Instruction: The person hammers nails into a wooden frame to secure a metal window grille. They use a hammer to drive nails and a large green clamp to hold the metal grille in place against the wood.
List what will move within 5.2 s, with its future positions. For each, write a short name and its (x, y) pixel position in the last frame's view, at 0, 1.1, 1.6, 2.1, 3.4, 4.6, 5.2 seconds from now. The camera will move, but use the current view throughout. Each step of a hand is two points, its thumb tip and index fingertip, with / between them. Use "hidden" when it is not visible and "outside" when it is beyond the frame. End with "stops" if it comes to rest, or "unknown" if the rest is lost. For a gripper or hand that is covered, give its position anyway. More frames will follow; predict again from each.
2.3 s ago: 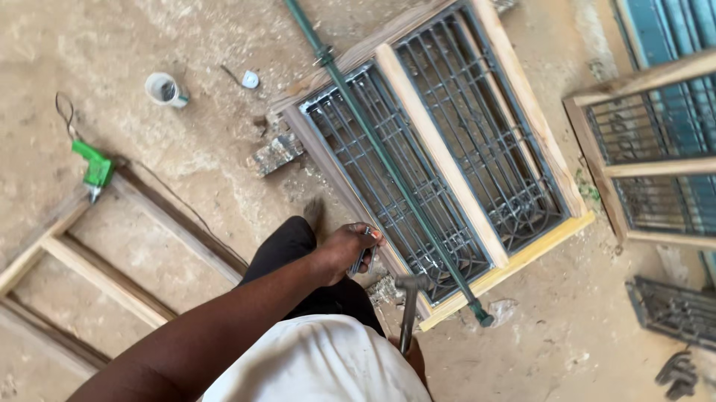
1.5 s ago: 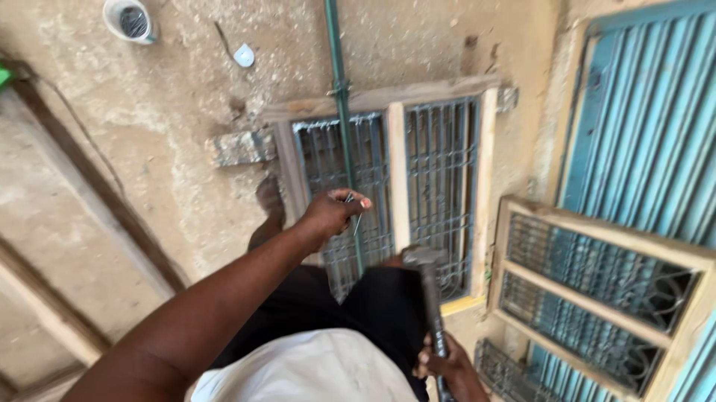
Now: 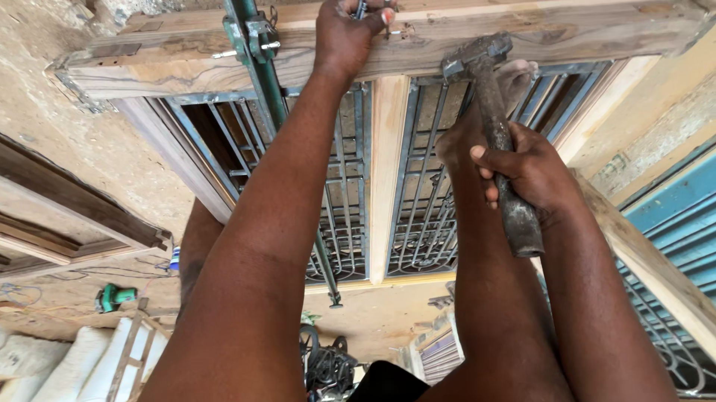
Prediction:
metal hammer: (494, 121) (635, 81) (519, 70) hidden hidden outside outside
left hand: (390, 14)/(382, 9) outside unknown
right hand: (479, 154)/(484, 147) (536, 55)/(545, 59) (491, 120)/(508, 106) (520, 101)/(530, 106) (495, 79)/(502, 91) (468, 95)/(487, 97) (519, 65)/(499, 88)

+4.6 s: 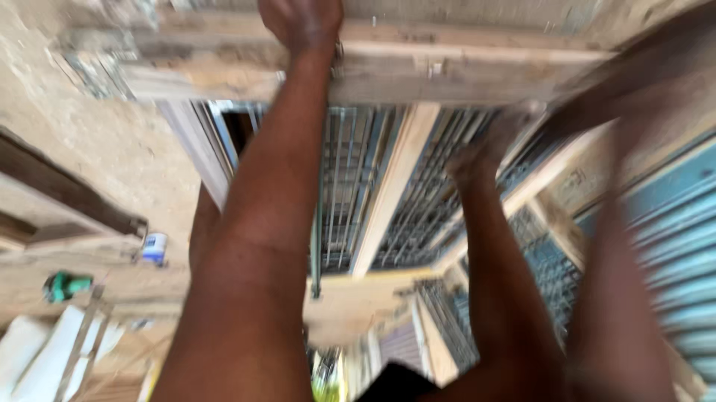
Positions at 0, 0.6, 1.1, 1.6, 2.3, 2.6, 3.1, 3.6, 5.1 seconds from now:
metal hammer: (621, 80) (650, 69) (515, 188) (523, 175) (504, 172) (506, 175) (505, 174) (501, 169) (595, 112)
bunch of steel nails: hidden hidden hidden hidden hidden (430, 25) (433, 26) (441, 41) hidden
steel nail: hidden hidden hidden hidden hidden (545, 106) (534, 95) (567, 101) (457, 94)
left hand: outside outside outside (376, 1)/(369, 14) (464, 36)/(445, 36) (466, 33)/(446, 22) (463, 34)/(437, 23) (464, 48)/(455, 41) outside
right hand: (491, 144)/(497, 141) (541, 128)/(511, 137) (490, 223)/(496, 205) (516, 196)/(511, 174) (495, 203)/(499, 169) (493, 206)/(492, 178) (492, 205)/(496, 175) (489, 196)/(494, 171) (492, 139)/(503, 130)

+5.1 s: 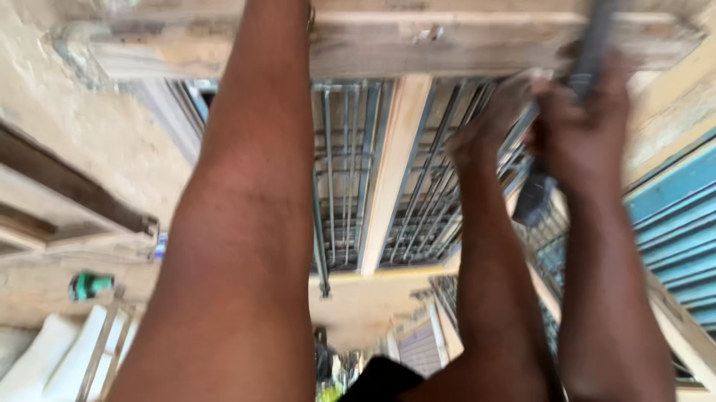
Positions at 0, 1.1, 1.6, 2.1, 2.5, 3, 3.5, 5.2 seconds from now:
metal hammer: (580, 89) (450, 159) (614, 100) (636, 90) (658, 80) (465, 87) (449, 123) (463, 139)
right hand: (480, 124)/(493, 118) (486, 109)/(493, 110) (485, 97)/(500, 98) (517, 118)/(513, 125) (454, 123)/(496, 102) (480, 110)/(511, 108) (442, 124)/(476, 108) (439, 149)/(455, 133)

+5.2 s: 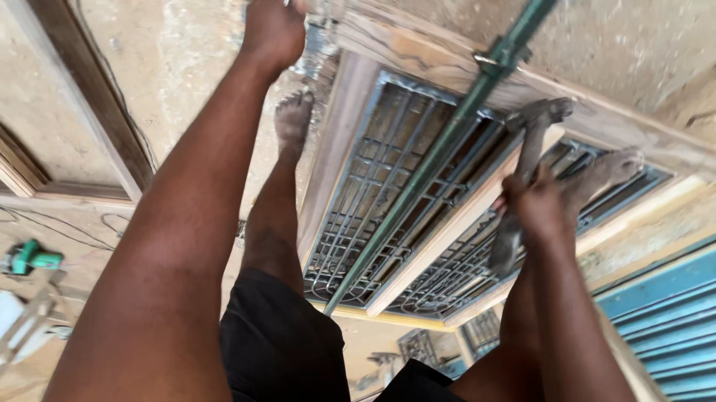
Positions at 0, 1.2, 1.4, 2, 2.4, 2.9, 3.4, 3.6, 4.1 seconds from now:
metal hammer: (526, 168) (416, 133) (411, 139) (407, 143) (397, 132) (391, 85) (380, 91) (507, 100) (402, 94)
bunch of steel nails: hidden (315, 32) (328, 10) (326, 25) (327, 40) (320, 36) hidden hidden hidden
steel nail: hidden hidden hidden (323, 25) (318, 24) (309, 32) (314, 37) stops
left hand: (283, 5)/(280, 5) (334, 48)/(335, 53) (350, 26)/(337, 13) (340, 33)/(341, 25) (338, 42)/(342, 32) (312, 44)/(323, 30) (335, 126)/(309, 104) (334, 128)/(316, 118) (340, 127)/(318, 112)
right hand: (503, 171)/(517, 162) (392, 157)/(405, 150) (390, 158)/(405, 151) (381, 157)/(400, 150) (374, 155)/(394, 128) (370, 113)/(391, 90) (384, 122)/(402, 97) (468, 103)/(492, 83) (398, 123)/(422, 106)

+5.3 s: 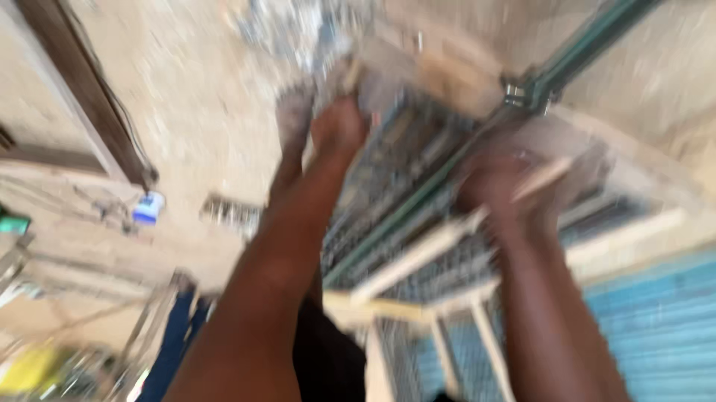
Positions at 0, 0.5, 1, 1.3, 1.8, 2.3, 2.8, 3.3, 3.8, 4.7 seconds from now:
metal hammer: hidden hidden (700, 170) (650, 148) (574, 115) (508, 86) (619, 98) (510, 156) (471, 180) (471, 181)
left hand: (376, 125)/(354, 109) (374, 123)/(354, 110) (376, 125)/(354, 110) (380, 129)/(357, 108) (379, 125)/(358, 110) (378, 115)/(360, 95) (381, 116)/(362, 101) (360, 94)/(349, 83) (402, 22)/(410, 31) (413, 27)/(401, 33)
right hand: (492, 151)/(513, 137) (576, 163)/(583, 167) (584, 136)/(574, 132) (502, 158)/(523, 142) (521, 147)/(539, 137) (485, 131)/(504, 110) (503, 133)/(520, 121) (481, 197)/(494, 189) (452, 206)/(458, 200) (446, 209)/(456, 197)

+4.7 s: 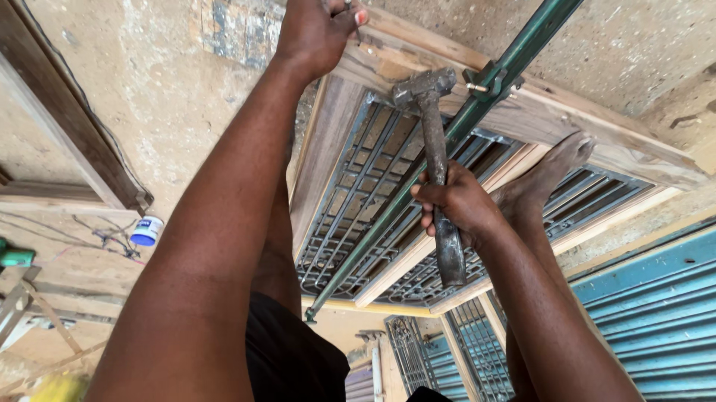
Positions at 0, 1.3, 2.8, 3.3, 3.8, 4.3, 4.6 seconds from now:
metal hammer: (436, 159) (511, 119) hidden (645, 135) (457, 78) (409, 117) (597, 80)
left hand: (364, 11)/(355, 19) (336, 98)/(312, 70) (339, 132)/(320, 121) (344, 126)/(321, 112) (342, 125)/(318, 107) (342, 128)/(320, 118) (337, 128)/(317, 116)
right hand: (415, 188)/(425, 176) (482, 118)/(497, 94) (551, 141)/(549, 141) (529, 132)/(529, 120) (446, 133)/(463, 124) (432, 133)/(445, 124) (518, 115)/(511, 111)

